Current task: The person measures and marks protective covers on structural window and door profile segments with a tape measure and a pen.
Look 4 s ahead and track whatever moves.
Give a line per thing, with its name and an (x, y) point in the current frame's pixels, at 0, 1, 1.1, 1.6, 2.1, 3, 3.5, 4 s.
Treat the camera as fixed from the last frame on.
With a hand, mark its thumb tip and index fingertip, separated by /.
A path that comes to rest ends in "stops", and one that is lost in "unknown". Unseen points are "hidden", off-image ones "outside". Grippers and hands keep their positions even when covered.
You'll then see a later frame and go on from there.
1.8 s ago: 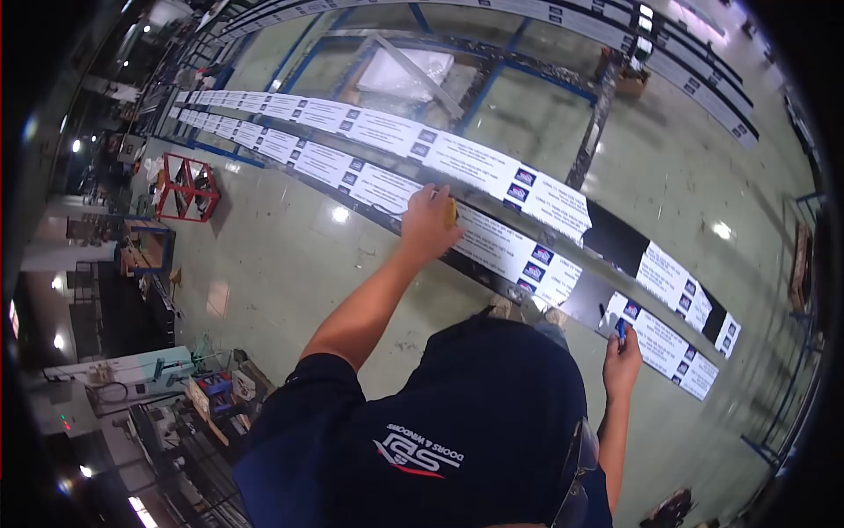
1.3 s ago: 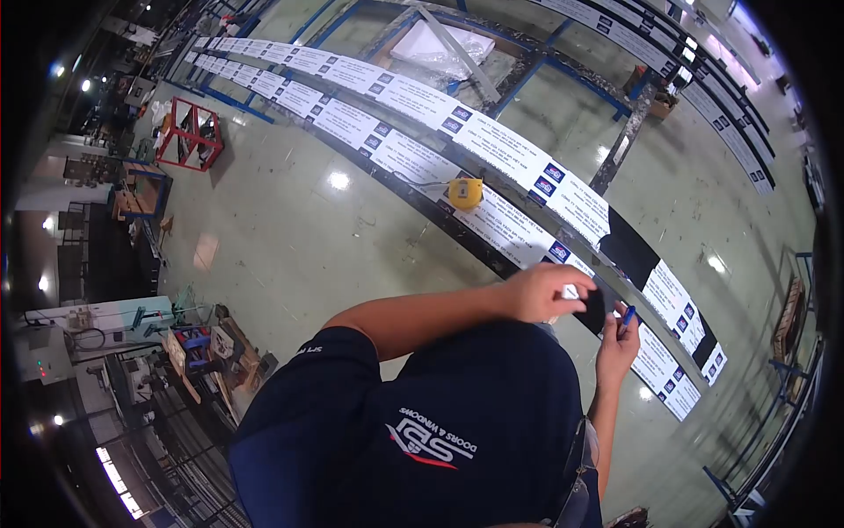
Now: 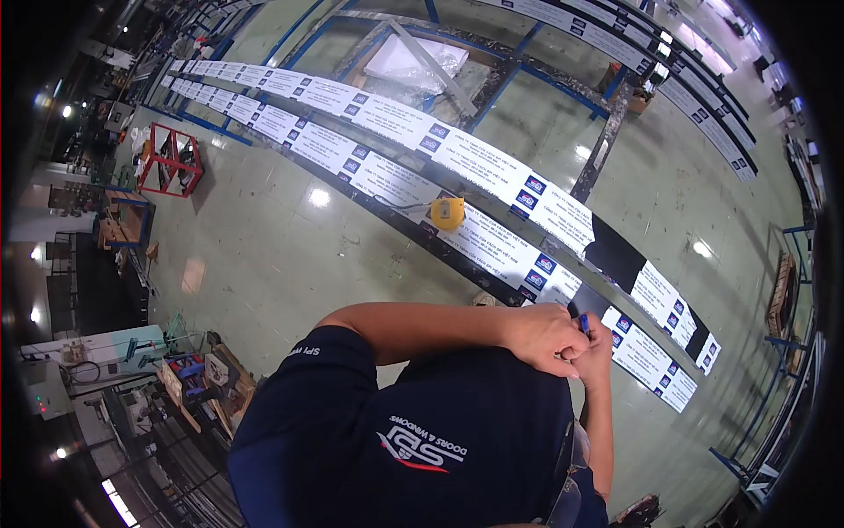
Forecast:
blue pen: (584, 323) (616, 336) (608, 344) (603, 389) (646, 459) (390, 389) (265, 259) (202, 233)
left hand: (567, 374)/(558, 352) (582, 339)/(601, 313) (588, 340)/(606, 320) (602, 386)/(602, 382) (615, 451)/(628, 437) (378, 394)/(383, 385) (248, 305)/(246, 298) (242, 353)/(246, 356)
right hand: (563, 335)/(577, 335) (617, 344)/(622, 339) (609, 353)/(615, 346) (599, 400)/(601, 397) (649, 457)/(649, 450) (416, 392)/(413, 388) (271, 268)/(273, 266) (208, 228)/(212, 227)

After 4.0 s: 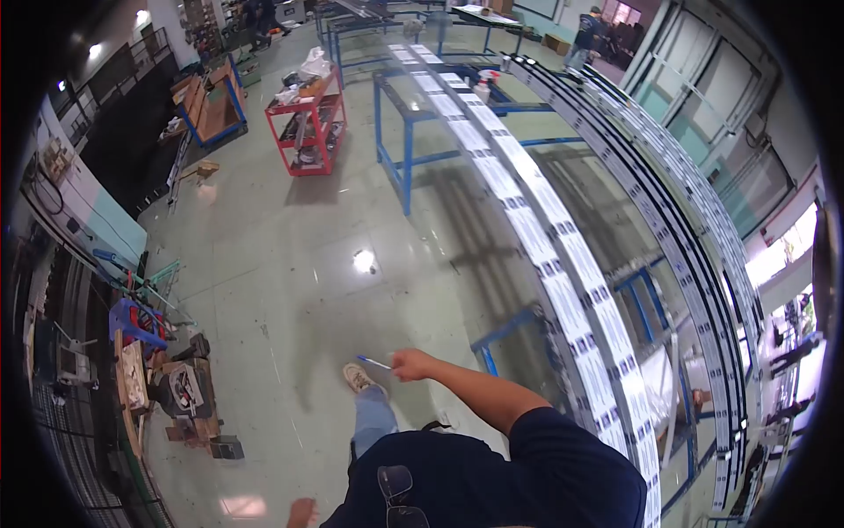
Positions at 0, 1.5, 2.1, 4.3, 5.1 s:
blue pen: (374, 363) (273, 139) (219, 78) (383, 35) (417, 35)
left hand: (307, 498)/(306, 499) (197, 181)/(195, 186) (222, 77)/(225, 79) (382, 34)/(382, 36) (415, 36)/(414, 36)
right hand: (397, 374)/(399, 373) (274, 141)/(276, 142) (224, 78)/(225, 79) (396, 54)/(396, 58) (382, 59)/(381, 63)

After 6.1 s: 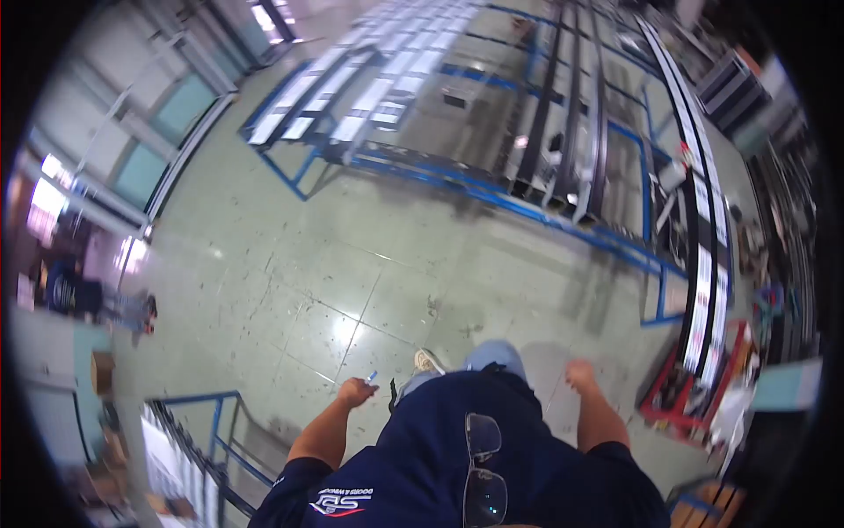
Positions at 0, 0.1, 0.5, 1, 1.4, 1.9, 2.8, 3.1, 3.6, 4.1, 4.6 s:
blue pen: (371, 379) (353, 346) (452, 195) (512, 164) (515, 168) (510, 164) (516, 137) (615, 158) (737, 361) (596, 457) (727, 412)
left hand: (377, 385)/(369, 388) (363, 360)/(355, 359) (467, 212)/(458, 200) (530, 177)/(508, 164) (530, 184)/(512, 171) (522, 187)/(511, 172) (531, 153)/(523, 138) (619, 176)/(614, 175) (736, 361)/(736, 359) (600, 459)/(595, 459) (729, 422)/(722, 413)
right hand: (565, 367)/(567, 369) (578, 359)/(577, 359) (604, 253)/(608, 253) (582, 210)/(587, 222) (572, 218)/(579, 226) (575, 213)/(588, 222) (583, 325)/(584, 329) (608, 368)/(601, 372) (624, 461)/(616, 467) (726, 454)/(724, 461) (720, 434)/(719, 433)

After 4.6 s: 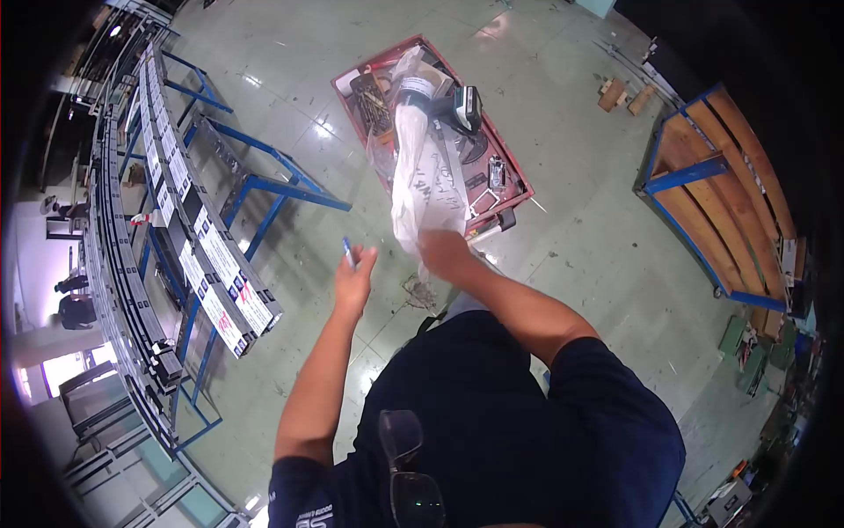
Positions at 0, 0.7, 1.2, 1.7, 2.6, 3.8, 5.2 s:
blue pen: (350, 253) (380, 251) (402, 249) (368, 374) (365, 380) (353, 355) (337, 431)
white plastic bag: (429, 185) (424, 160) (427, 181) (438, 184) (448, 118) (507, 139) (427, 167)
left hand: (373, 253)/(362, 253) (414, 189)/(409, 191) (422, 255)/(422, 255) (382, 374)/(380, 377) (380, 378)/(379, 380) (361, 356)/(363, 361) (340, 432)/(348, 433)
right hand: (424, 244)/(426, 241) (449, 192)/(459, 166) (408, 193)/(432, 156) (429, 164)/(425, 149) (447, 86)/(429, 78) (521, 110)/(512, 100) (254, 307)/(236, 289)

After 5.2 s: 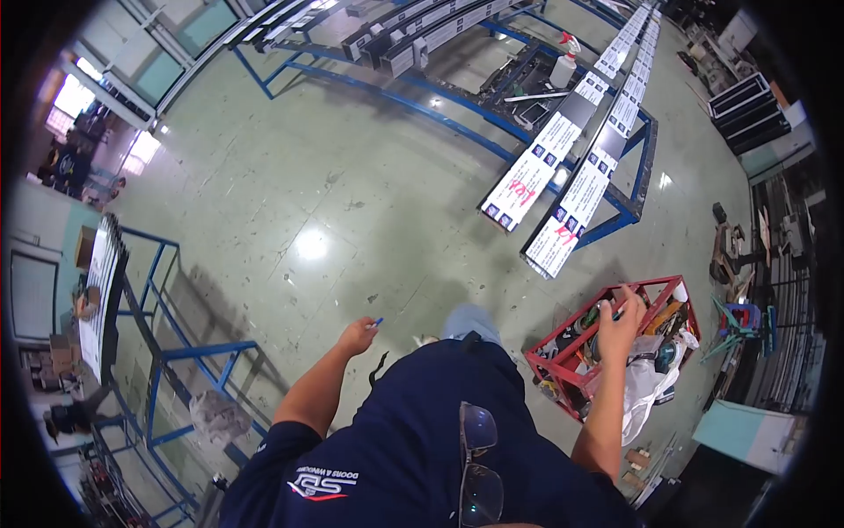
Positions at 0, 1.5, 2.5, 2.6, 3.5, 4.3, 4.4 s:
blue pen: (374, 322) (329, 126) (508, 221) (540, 233) (580, 247) (572, 267) (574, 263)
short black profile piece: hidden (547, 96) (542, 270) (566, 283) (600, 277) (706, 318) (714, 310)
left hand: (379, 329)/(374, 334) (339, 127)/(323, 134) (532, 241)/(529, 240) (557, 263)/(552, 257) (595, 264)/(592, 247) (576, 280)/(566, 265) (578, 277)/(564, 265)
right hand: (610, 304)/(627, 287) (535, 98)/(554, 104) (565, 313)/(576, 286) (585, 326)/(594, 298) (613, 313)/(610, 293) (697, 333)/(696, 320) (704, 322)/(703, 310)

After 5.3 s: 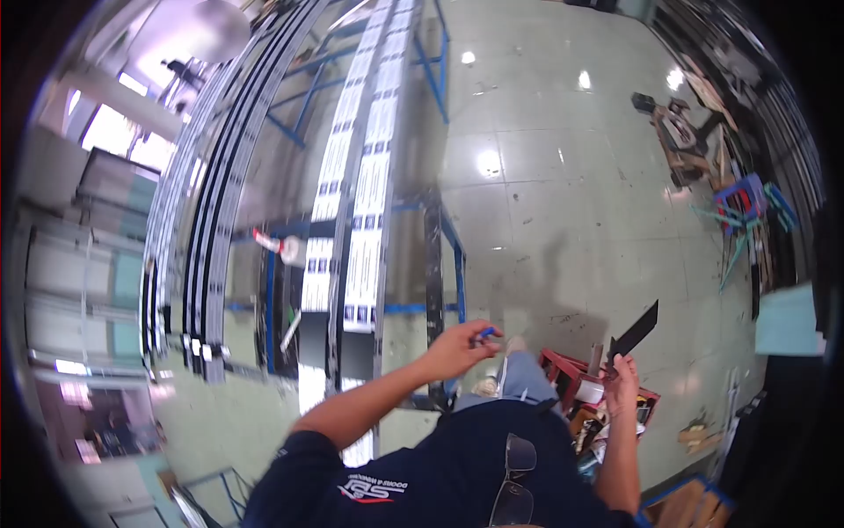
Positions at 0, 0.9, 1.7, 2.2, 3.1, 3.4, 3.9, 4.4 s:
blue pen: (485, 334) (480, 58) outside outside outside outside outside outside
short black profile piece: (630, 337) (515, 25) outside outside outside outside stops
long profile with white printed film: (332, 178) (332, 178) (332, 178) (332, 178) (332, 178) (332, 178) outside outside
left hand: (495, 349)/(497, 337) (500, 53)/(491, 58) outside outside outside outside outside outside
right hand: (618, 354)/(621, 354) (529, 34)/(527, 33) outside outside outside outside stops

